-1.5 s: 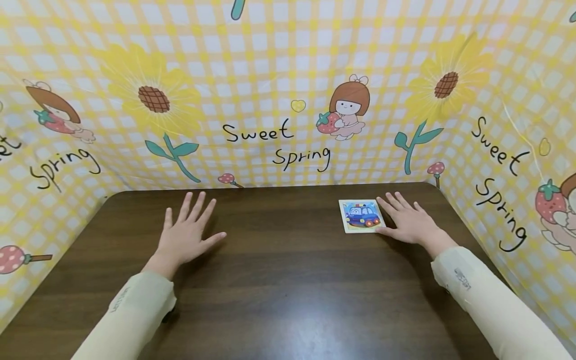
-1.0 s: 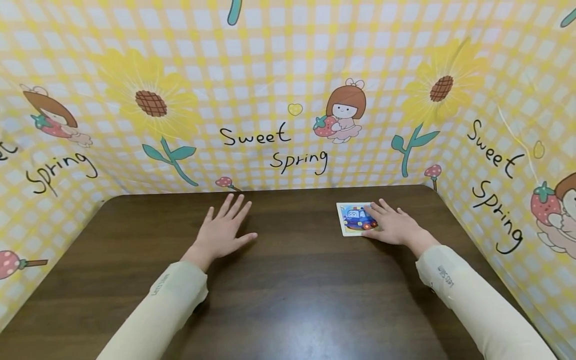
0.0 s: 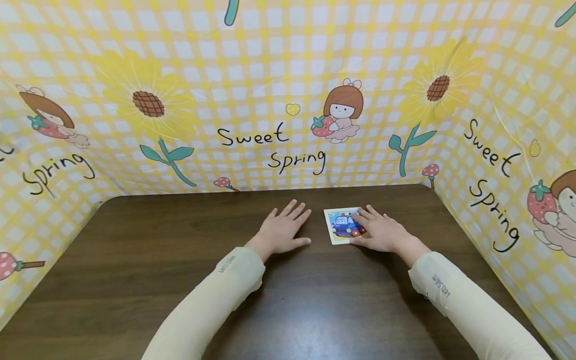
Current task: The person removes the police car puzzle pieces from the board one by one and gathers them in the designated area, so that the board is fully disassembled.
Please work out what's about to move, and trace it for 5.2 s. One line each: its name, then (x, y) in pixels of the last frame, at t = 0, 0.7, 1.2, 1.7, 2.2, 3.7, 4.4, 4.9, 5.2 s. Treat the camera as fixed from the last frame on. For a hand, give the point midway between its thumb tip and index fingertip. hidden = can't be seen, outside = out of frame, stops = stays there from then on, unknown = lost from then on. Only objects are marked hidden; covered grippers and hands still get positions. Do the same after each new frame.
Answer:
police car puzzle board: (346, 226) (334, 236) (328, 242) (320, 252) (310, 265) (290, 295) stops
light blue and yellow corner puzzle piece: (334, 217) (334, 217) (334, 217) (334, 217) (334, 217) (334, 217) (334, 217) (276, 276) (275, 276)
left hand: (301, 224) (315, 234) unknown

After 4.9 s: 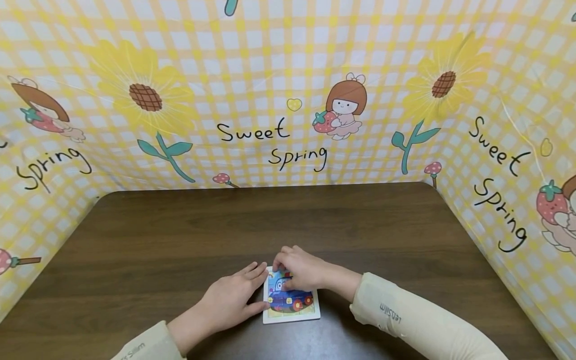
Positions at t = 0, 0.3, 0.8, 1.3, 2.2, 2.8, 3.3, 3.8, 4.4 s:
light blue and yellow corner puzzle piece: (276, 277) (276, 277) (277, 276) (278, 275) (286, 265) (320, 252) (332, 258) (336, 261) (336, 261)
right hand: (268, 279) (268, 279) (268, 279) (269, 274) (278, 256) (313, 245) (323, 251) (327, 248) (294, 259)

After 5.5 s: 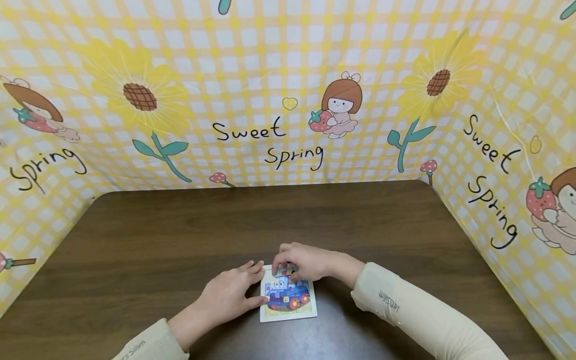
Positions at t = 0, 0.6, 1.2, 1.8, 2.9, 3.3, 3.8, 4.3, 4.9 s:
puzzle piece with siren lights: (285, 272) (285, 271) (291, 264) (323, 252) (354, 256) stops
right hand: (271, 278) (273, 271) (279, 261) (309, 250) (339, 253) (340, 248) (313, 250) (288, 263) (287, 278)

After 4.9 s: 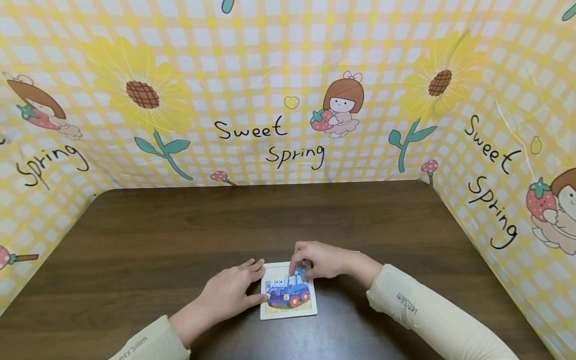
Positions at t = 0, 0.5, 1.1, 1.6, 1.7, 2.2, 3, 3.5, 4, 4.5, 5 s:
blue sky corner puzzle piece: (301, 271) (302, 270) (301, 268) (303, 266) (306, 265) (331, 257) (373, 254) (377, 258) stops
right hand: (287, 276) (287, 277) (287, 267) (290, 261) (292, 259) (318, 249) (358, 247) (362, 250) (363, 246) (337, 244) (292, 254)

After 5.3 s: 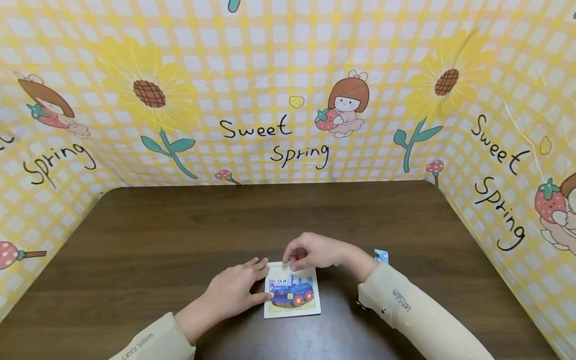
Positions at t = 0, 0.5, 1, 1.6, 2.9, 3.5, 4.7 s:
puzzle piece with car hood: (277, 286) (277, 286) (279, 286) (279, 284) (299, 267) (334, 264) (340, 276)
right hand: (279, 265) (274, 279) (273, 282) (271, 281) (291, 261) (326, 259) (329, 264)

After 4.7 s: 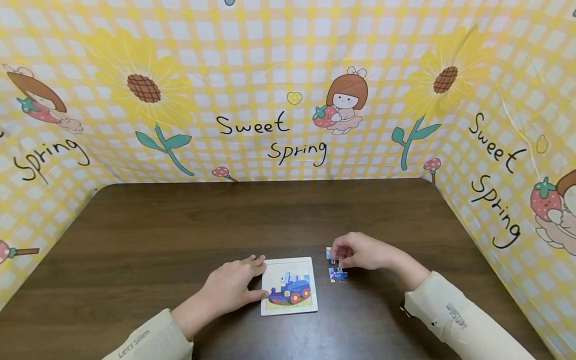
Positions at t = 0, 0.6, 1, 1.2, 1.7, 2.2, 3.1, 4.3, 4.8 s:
puzzle piece with car windshield: (289, 283) (289, 283) (289, 282) (289, 282) (289, 281) (290, 282) (288, 281) (330, 262) (353, 262)
right hand: (326, 262) (284, 273) (282, 276) (281, 276) (280, 274) (279, 282) (277, 274) (320, 253) (343, 253)

